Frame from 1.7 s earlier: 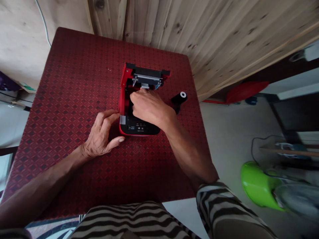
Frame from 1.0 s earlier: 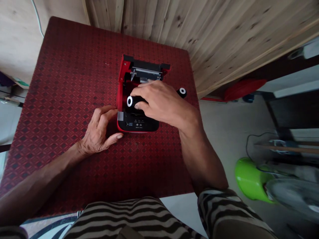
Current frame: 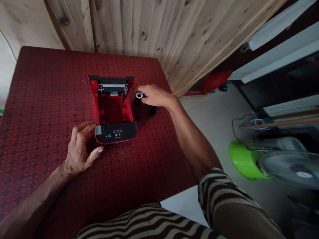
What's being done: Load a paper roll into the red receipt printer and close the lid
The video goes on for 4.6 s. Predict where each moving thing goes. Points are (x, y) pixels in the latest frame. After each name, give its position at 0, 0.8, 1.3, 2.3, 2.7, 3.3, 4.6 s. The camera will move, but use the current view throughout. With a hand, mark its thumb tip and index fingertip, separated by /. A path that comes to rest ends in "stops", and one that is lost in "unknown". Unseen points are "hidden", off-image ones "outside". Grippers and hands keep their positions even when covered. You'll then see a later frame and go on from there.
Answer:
black paper roll with white end: hidden (156, 96) (163, 96) (114, 116) (116, 112) hidden hidden
left hand: (102, 146)/(96, 125) (100, 146)/(96, 123) (100, 149)/(92, 123) (109, 121)/(110, 112) (95, 119)/(89, 105) (86, 130)/(87, 124) (102, 120)/(111, 116)
right hand: (144, 98)/(136, 98) (154, 99)/(161, 91) (158, 99)/(159, 93) (120, 115)/(112, 110) (117, 114)/(116, 114) (113, 109)/(111, 113) (119, 138)/(110, 135)

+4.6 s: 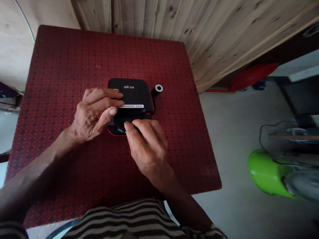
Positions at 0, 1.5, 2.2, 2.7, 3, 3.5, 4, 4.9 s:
left hand: (116, 110)/(125, 106) (117, 137)/(114, 119) (123, 135)/(112, 121) (122, 137)/(109, 114) (123, 141)/(102, 103) (123, 140)/(106, 104) stops
right hand: (132, 131)/(122, 127) (142, 139)/(147, 151) (144, 139)/(148, 152) (134, 102)/(124, 102) (127, 108)/(123, 109) (127, 110)/(127, 112) (136, 107)/(125, 114) (130, 110)/(120, 110)

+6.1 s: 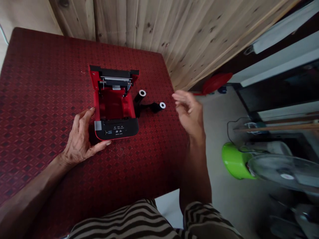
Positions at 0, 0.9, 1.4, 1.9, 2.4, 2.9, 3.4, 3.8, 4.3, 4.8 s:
black paper roll with white end: (140, 97) (148, 101) (106, 132) (110, 132) (118, 109) (117, 111) (115, 110) stops
left hand: (110, 140)/(93, 107) (106, 142)/(80, 104) (113, 152)/(114, 132) (117, 148)/(107, 124) (106, 144)/(106, 136) (118, 140)/(103, 110) (103, 110)/(105, 110) (111, 127)/(112, 122) (104, 82)/(110, 76) (107, 127)/(114, 118)
right hand: (170, 104)/(170, 92) (144, 111)/(149, 88) (145, 107)/(131, 94) (108, 151)/(100, 130) (112, 112)/(111, 110) (118, 107)/(111, 110) (119, 105)/(111, 110) (117, 121)/(113, 122) (121, 128)/(116, 126) (125, 130)/(114, 128)

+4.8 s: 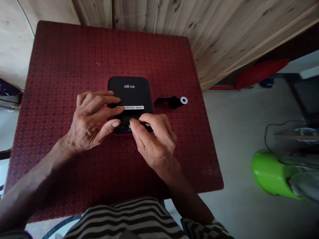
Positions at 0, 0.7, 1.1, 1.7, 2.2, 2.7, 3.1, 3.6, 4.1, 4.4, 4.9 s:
black paper roll with white end: (127, 105) (127, 105) (127, 105) (127, 105) (127, 105) (127, 105) (125, 104) (129, 106) (190, 75) (167, 78) (159, 85)
left hand: (119, 122)/(127, 112) (113, 124)/(116, 108) (113, 136)/(114, 125) (123, 141)/(115, 124) (124, 136)/(114, 120) (90, 126)/(92, 104) (93, 125)/(100, 108) (96, 123)/(104, 110) (96, 122)/(104, 110) stops
right hand: (138, 126)/(127, 123) (138, 154)/(139, 154) (123, 157)/(130, 164) (124, 156)/(130, 164) (127, 160)/(134, 169) (134, 101)/(123, 102) (128, 101)/(123, 103) (130, 106)/(122, 108) (186, 90)/(181, 71) (165, 84)/(167, 75) (180, 86)/(180, 74)

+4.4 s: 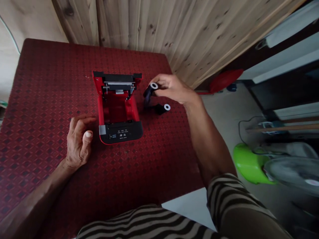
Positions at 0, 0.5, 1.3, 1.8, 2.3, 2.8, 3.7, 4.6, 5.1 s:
black paper roll with white end: (151, 90) (146, 96) stops
black paper roll with white end: (163, 108) (163, 108) (181, 123) (133, 140) (118, 114) (117, 112) (117, 114) hidden hidden
left hand: (89, 132)/(96, 121) (90, 132)/(97, 121) (91, 132)/(97, 121) (116, 160)/(108, 140) (114, 142)/(110, 134) (124, 144)/(117, 126) (93, 97)/(80, 69) (109, 138)/(113, 120) (114, 147)/(112, 119)
right hand: (150, 95)/(151, 88) (162, 96)/(161, 86) (174, 126)/(179, 104) (133, 144)/(127, 137) (121, 115)/(115, 112) (119, 111)/(113, 112) (124, 125)/(119, 129) (127, 134)/(120, 134) (129, 140)/(124, 132)

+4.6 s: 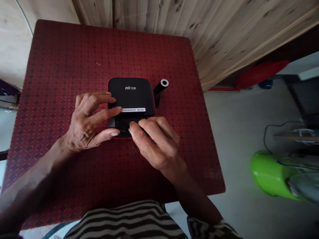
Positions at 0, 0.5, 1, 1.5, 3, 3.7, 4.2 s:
left hand: (117, 133)/(122, 112) (122, 142)/(122, 111) (118, 140)/(115, 125) (121, 139)/(114, 123) (105, 137)/(99, 109) (107, 136)/(104, 111) (112, 139)/(106, 111)
right hand: (137, 130)/(129, 129) (139, 136)/(135, 127) (150, 137)/(147, 140) (148, 137)/(145, 138) (127, 102)/(122, 104) (129, 110)/(126, 115) (128, 110)/(126, 114)

